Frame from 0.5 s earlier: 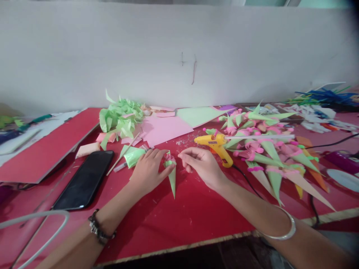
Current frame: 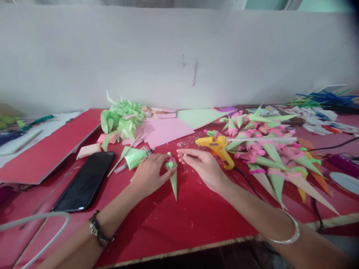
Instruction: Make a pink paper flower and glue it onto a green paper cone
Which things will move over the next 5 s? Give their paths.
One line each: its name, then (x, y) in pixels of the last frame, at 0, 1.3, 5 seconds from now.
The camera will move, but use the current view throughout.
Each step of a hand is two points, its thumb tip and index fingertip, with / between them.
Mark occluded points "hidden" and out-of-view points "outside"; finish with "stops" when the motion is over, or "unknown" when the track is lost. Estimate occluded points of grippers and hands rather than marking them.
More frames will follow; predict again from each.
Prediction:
green paper cone with pink flower: (173, 176) (175, 175) (180, 170)
right hand: (183, 157)/(179, 152) (178, 161)/(172, 160) (179, 159)/(179, 149)

